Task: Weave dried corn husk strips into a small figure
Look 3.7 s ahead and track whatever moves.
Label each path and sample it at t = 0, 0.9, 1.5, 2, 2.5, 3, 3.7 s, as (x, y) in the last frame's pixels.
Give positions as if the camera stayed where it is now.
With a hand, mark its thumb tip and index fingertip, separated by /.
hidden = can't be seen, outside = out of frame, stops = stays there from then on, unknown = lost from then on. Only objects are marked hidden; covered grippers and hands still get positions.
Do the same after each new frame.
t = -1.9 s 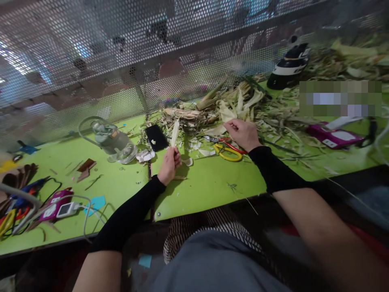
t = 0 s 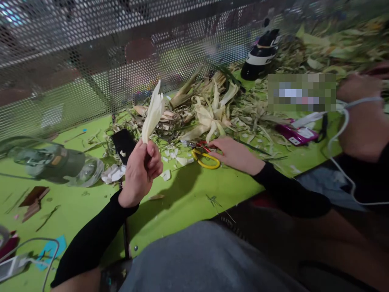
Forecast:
pale corn husk strip bundle: (153, 115) (150, 115) (154, 94) (152, 98) (140, 91) (157, 98) (162, 107)
red and yellow handled scissors: (203, 152) (190, 162) stops
green twine ball: hidden (201, 151) (197, 84) (207, 85) hidden hidden hidden
left hand: (153, 139)/(148, 152) (151, 134)/(147, 146) (155, 112)/(158, 125) (150, 109)/(153, 121) (140, 106)/(145, 116) (156, 114)/(159, 123) (160, 116)/(165, 125)
right hand: (210, 150)/(210, 150) (205, 147)/(207, 146) (192, 87)/(200, 84) (206, 84)/(216, 82) (230, 116)/(238, 116) (160, 121)/(164, 125) (175, 114)/(179, 120)

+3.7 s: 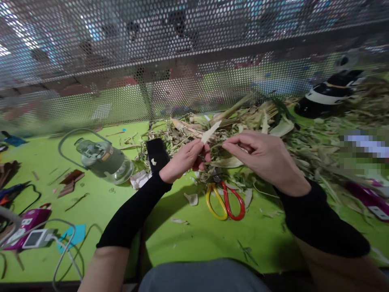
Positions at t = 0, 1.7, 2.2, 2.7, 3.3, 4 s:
pale corn husk strip bundle: (210, 133) (216, 139) (207, 137) (212, 135) (211, 149) (198, 131)
left hand: (205, 141)/(208, 151) (203, 135)/(198, 149) (194, 134)/(194, 143) (199, 136)/(200, 145) (198, 135)/(199, 145) (184, 126)/(188, 133)
right hand: (224, 144)/(225, 150) (210, 143)/(209, 154) (215, 143)/(202, 158) unknown

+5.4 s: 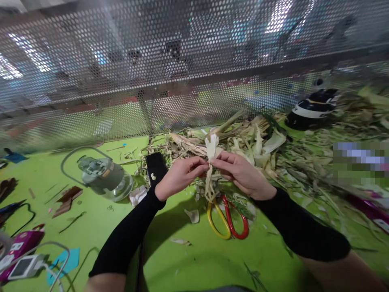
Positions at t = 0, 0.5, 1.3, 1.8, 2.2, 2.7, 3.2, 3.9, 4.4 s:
pale corn husk strip bundle: (211, 161) (211, 167) (214, 191) (218, 178) (215, 179) (211, 177) (212, 179) stops
left hand: (209, 166)/(206, 172) (208, 162)/(204, 168) (226, 184)/(213, 183) (217, 167)/(206, 169) (215, 164)/(204, 162) (208, 163)/(201, 162) (209, 164)/(206, 158) (210, 165)/(214, 159) (206, 164)/(212, 157)
right hand: (207, 160)/(213, 165) (206, 165)/(217, 167) (209, 168)/(211, 172) (218, 166)/(216, 168) (214, 173)/(204, 171) (219, 175)/(209, 170) (214, 163)/(215, 164) (213, 164)/(212, 166) (214, 173)/(212, 168)

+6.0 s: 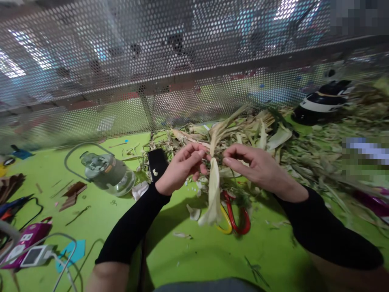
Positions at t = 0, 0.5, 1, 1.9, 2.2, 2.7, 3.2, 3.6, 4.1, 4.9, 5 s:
pale corn husk strip bundle: (214, 174) (217, 168) (220, 163) (209, 194) (208, 201) (209, 207) (207, 211) (214, 228) (211, 220) (210, 216) (210, 216)
left hand: (208, 149)/(205, 153) (217, 164)/(214, 161) (214, 156)/(211, 156) (202, 188)/(202, 194) (203, 204)/(199, 212) (204, 196)/(200, 204) (206, 198)/(202, 211) (215, 216)/(205, 212) (208, 206)/(202, 207) (206, 211)/(207, 207) (205, 210)/(207, 208)
right hand: (221, 159)/(225, 163) (219, 159)/(221, 160) (215, 162)/(214, 166) (213, 195)/(217, 199) (211, 206)/(212, 204) (210, 212)/(213, 215) (206, 216)/(210, 220) (207, 208)/(210, 209) (206, 213)/(206, 210) (206, 210)/(211, 213) (205, 209)/(211, 213)

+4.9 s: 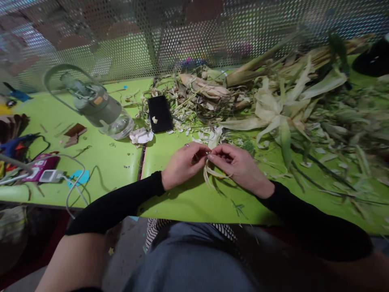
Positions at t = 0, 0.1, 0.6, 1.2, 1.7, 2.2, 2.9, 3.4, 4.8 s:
pale corn husk strip bundle: (210, 162) (210, 162) (209, 160) (207, 159) (208, 159) (206, 155) (206, 161) (207, 157) (212, 165)
left hand: (206, 158)/(209, 155) (207, 156)/(209, 155) (212, 156)/(204, 160) (209, 155)/(204, 157) (208, 156)/(205, 158) (200, 149)/(199, 151) (206, 145)/(201, 157) (210, 151)/(203, 164) (207, 153)/(208, 155)
right hand: (207, 155)/(212, 160) (207, 155)/(212, 160) (209, 154)/(211, 159) (209, 154)/(212, 159) (208, 156)/(211, 161) (210, 153)/(214, 158) (209, 160)/(210, 165) (206, 161)/(209, 167) (157, 118)/(159, 116)

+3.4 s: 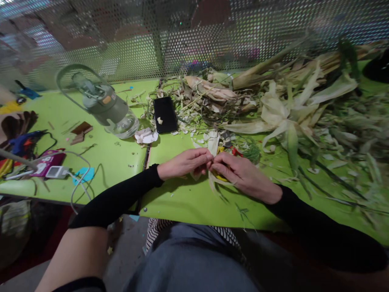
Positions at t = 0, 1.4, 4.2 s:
pale corn husk strip bundle: (213, 159) (217, 168) (230, 32)
left hand: (215, 154)/(208, 166) (212, 155)/(213, 158) (233, 55)/(243, 50)
right hand: (211, 164)/(214, 170) (162, 119)/(165, 117) unknown

